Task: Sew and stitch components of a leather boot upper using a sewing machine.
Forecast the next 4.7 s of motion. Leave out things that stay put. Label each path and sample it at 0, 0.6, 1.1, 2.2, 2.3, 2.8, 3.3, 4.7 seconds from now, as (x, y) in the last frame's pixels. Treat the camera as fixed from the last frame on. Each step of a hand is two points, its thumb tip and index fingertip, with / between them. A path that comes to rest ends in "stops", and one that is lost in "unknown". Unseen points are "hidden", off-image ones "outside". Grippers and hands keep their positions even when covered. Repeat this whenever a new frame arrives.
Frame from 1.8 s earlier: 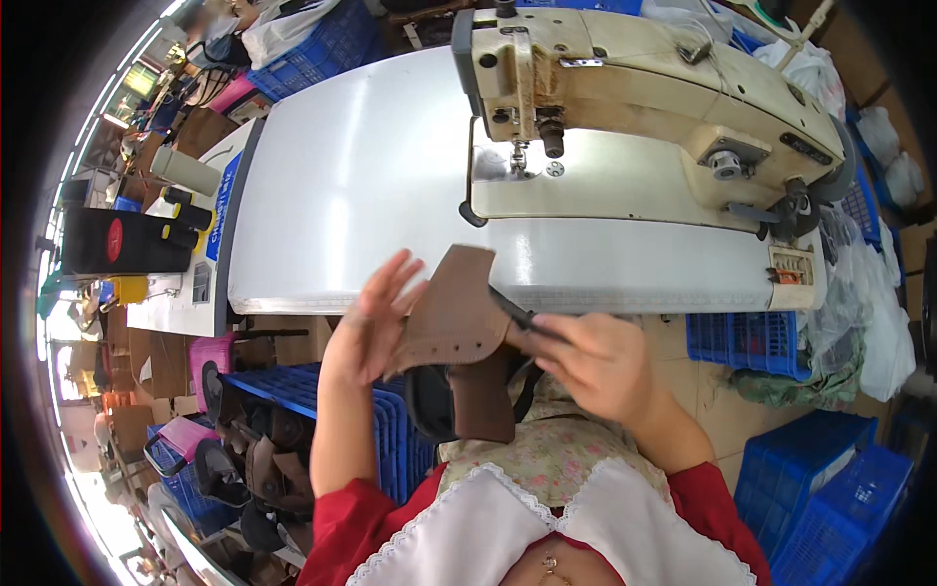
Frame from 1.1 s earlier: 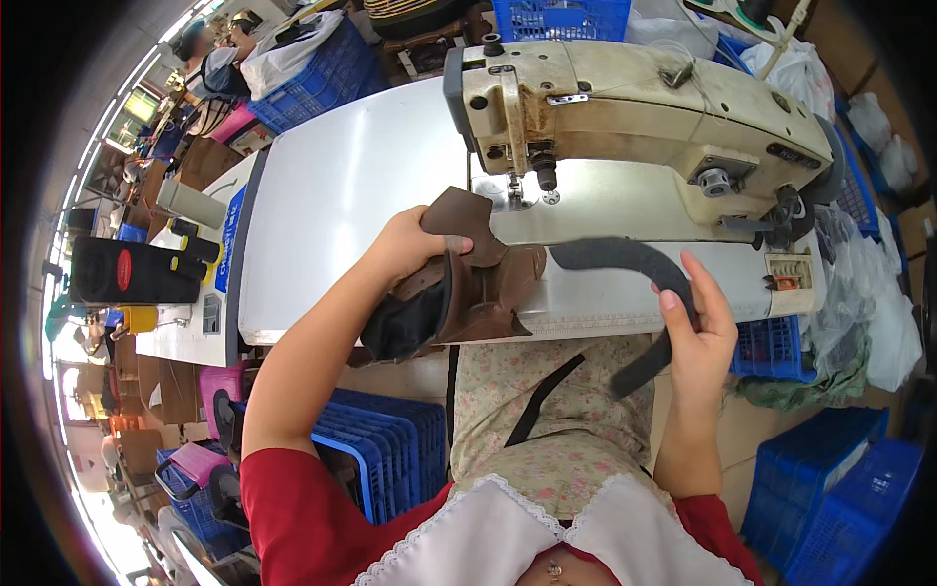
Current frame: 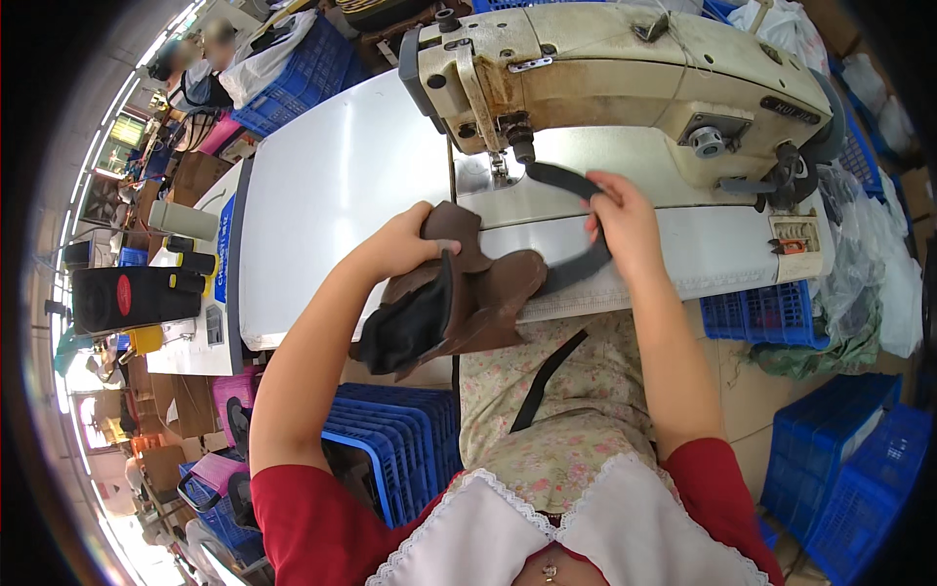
brown leather boot upper with black lining: (451, 297) (385, 385) (399, 344) (466, 277) (469, 275) (466, 273) (466, 271) (466, 258)
curved dark gray strip: (600, 212) (521, 238) (604, 254) (559, 287) (563, 282) (555, 299) (548, 301) (550, 266)
left hand: (457, 250)/(438, 222) (387, 341)/(380, 302) (398, 293)/(389, 261) (483, 216)/(460, 217) (482, 215)/(460, 217) (485, 212)/(458, 218) (486, 210)/(460, 218) (484, 191)/(453, 207)
right hand: (596, 199)/(587, 179) (508, 212)/(501, 197) (579, 232)/(565, 206) (537, 218)/(550, 211) (542, 214)/(551, 204) (536, 226)/(539, 216) (532, 227)/(535, 214) (529, 195)/(529, 191)

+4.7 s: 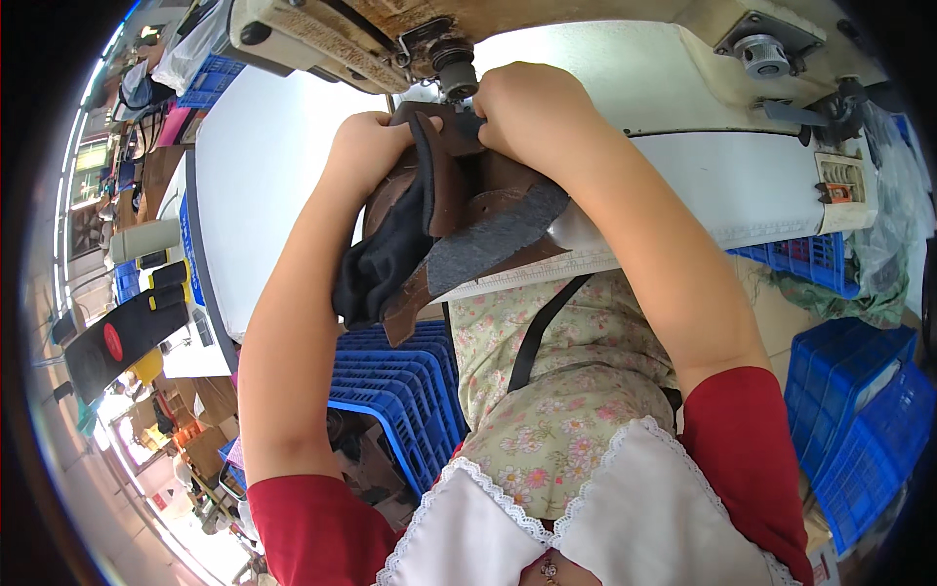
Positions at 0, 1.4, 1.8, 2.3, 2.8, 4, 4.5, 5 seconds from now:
brown leather boot upper with black lining: (427, 212) (429, 194) (428, 194) (427, 193) (427, 193) (425, 196) (421, 173) (421, 164)
curved dark gray strip: (536, 209) (535, 170) (534, 169) (531, 169) (531, 170) (526, 177) (521, 175) (511, 179)
left hand: (437, 124)/(406, 148) (427, 104)/(405, 118) (424, 102)/(401, 111) (428, 104)/(403, 112) (426, 102)/(404, 114) (418, 135)/(396, 128) (421, 116)/(398, 105) (408, 102)/(400, 89)
right hand: (496, 121)/(496, 115) (497, 88)/(501, 89) (495, 93)/(499, 91) (493, 95)/(498, 92) (495, 95)/(500, 93) (488, 102)/(489, 92) (484, 96)/(507, 86) (486, 93)/(496, 94)

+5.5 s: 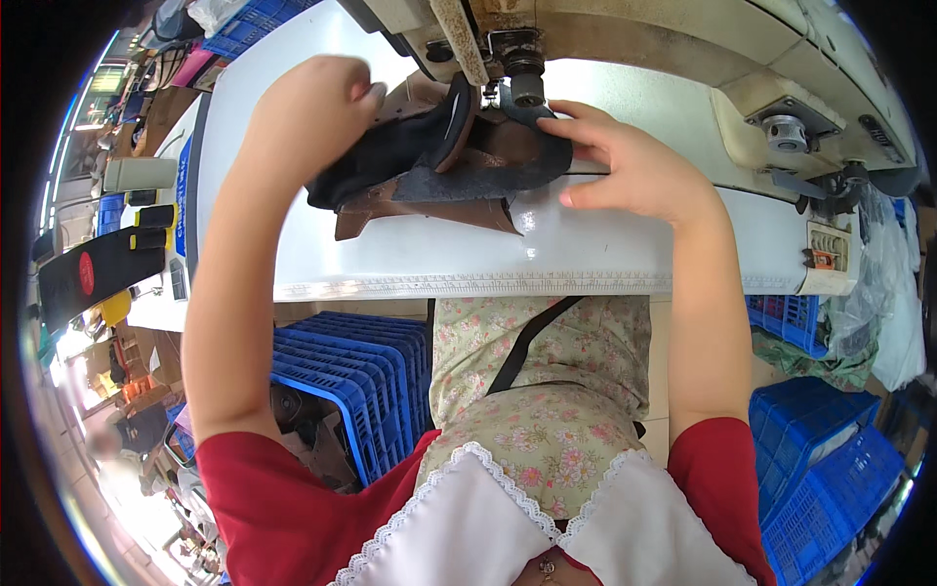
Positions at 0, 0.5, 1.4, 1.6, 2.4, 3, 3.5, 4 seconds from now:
brown leather boot upper with black lining: (432, 154) (408, 151) (410, 145) (408, 140) (401, 107) (406, 104) (411, 96) (410, 94)
curved dark gray strip: (550, 158) (538, 100) (534, 157) (538, 156) (507, 158) (516, 158) (509, 166) (503, 173)
left hand: (376, 92)/(351, 94) (533, 163)/(528, 130) (521, 179)/(511, 142) (515, 175)/(510, 141) (482, 163)/(493, 132) (477, 164)/(486, 128) (459, 162)/(482, 131) unknown
right hand: (560, 176)/(549, 131) (537, 103)/(535, 96) (554, 163)/(528, 136) (554, 162)/(527, 132) (521, 169)/(506, 128) (545, 157)/(516, 137) (538, 166)/(514, 142) (529, 172)/(510, 145)

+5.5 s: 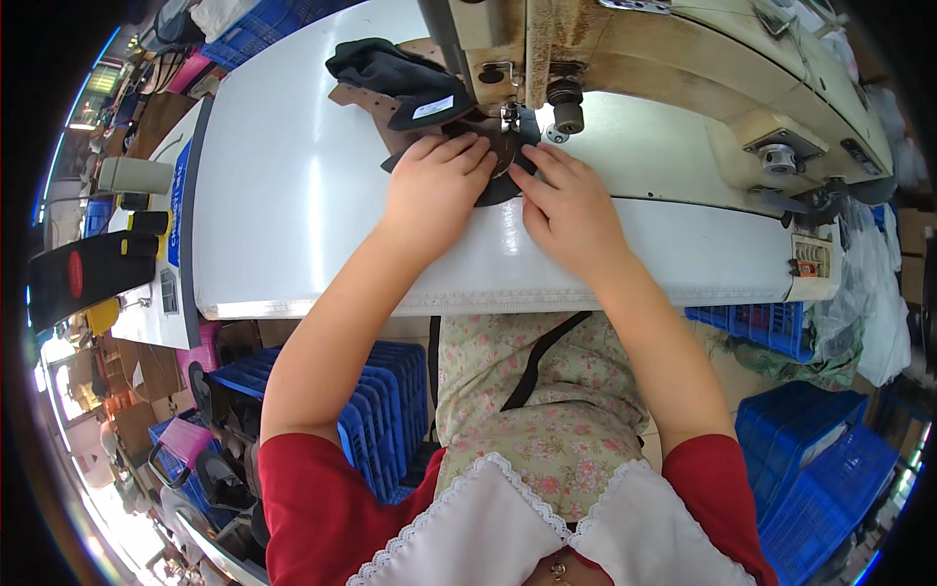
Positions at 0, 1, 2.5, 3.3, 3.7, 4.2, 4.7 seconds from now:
brown leather boot upper with black lining: (425, 100) (420, 92) (396, 109) stops
curved dark gray strip: (505, 185) (504, 171) (514, 147) (516, 143) (471, 160) (467, 146) (471, 142)
left hand: (459, 184)/(489, 154) (467, 173)/(491, 145) (483, 156)/(494, 139) (486, 149)/(493, 135) (388, 205)/(410, 172) (382, 193)/(424, 148) (403, 168)/(438, 150)

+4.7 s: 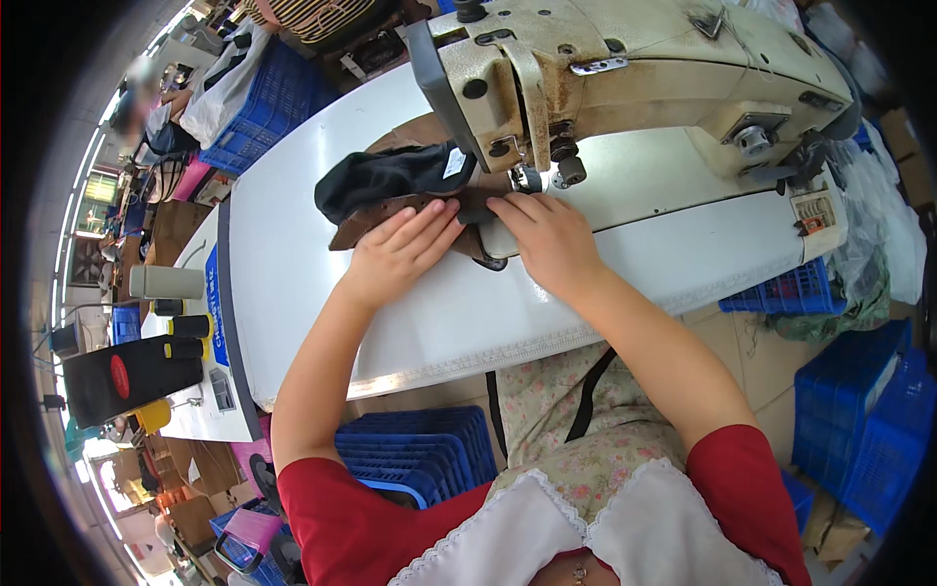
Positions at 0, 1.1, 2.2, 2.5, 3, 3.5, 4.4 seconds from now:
brown leather boot upper with black lining: (410, 188) (414, 200) (418, 217) (427, 228) (425, 223) (425, 214) (419, 203)
curved dark gray strip: (483, 208) (509, 220) (516, 225) (525, 211) (525, 211) (520, 217) (525, 210)
left hand: (428, 245)/(456, 222) (449, 255)/(461, 227) (480, 265)/(485, 239) (500, 262)/(499, 237) (499, 260)/(498, 236) (471, 276)/(483, 226) (455, 256)/(469, 211)
right hand: (520, 230)/(499, 201) (521, 257)/(512, 231) (529, 246)/(520, 217) (538, 234)/(525, 207) (540, 228)/(525, 204) (536, 227)/(522, 204) (508, 272)/(503, 260)

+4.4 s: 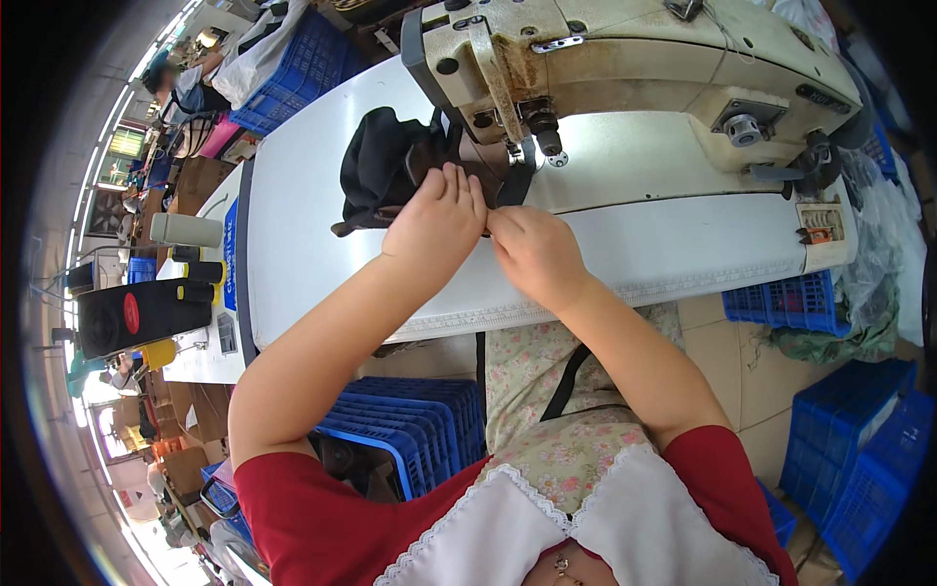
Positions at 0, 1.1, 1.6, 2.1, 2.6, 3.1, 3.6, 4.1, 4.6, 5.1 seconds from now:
brown leather boot upper with black lining: (422, 168) (442, 196) (447, 200) (444, 202) (446, 197) (449, 194) (448, 196) (452, 213) stops
curved dark gray strip: (517, 182) (530, 177) (529, 174) (524, 180) (524, 180) (524, 180) (524, 180) (532, 166) stops
left hand: (450, 219)/(468, 179) (477, 237)/(481, 208) (486, 239)/(488, 213) (483, 238)/(484, 210) (478, 240)/(477, 212) (480, 239)/(479, 210) (480, 244)/(478, 216) (498, 250)/(493, 222) stops
right hand: (498, 238)/(494, 226) (535, 209)/(526, 196) (542, 207)/(530, 195) (822, 164)/(824, 142) (861, 102)/(863, 106) (859, 82)/(862, 88) unknown

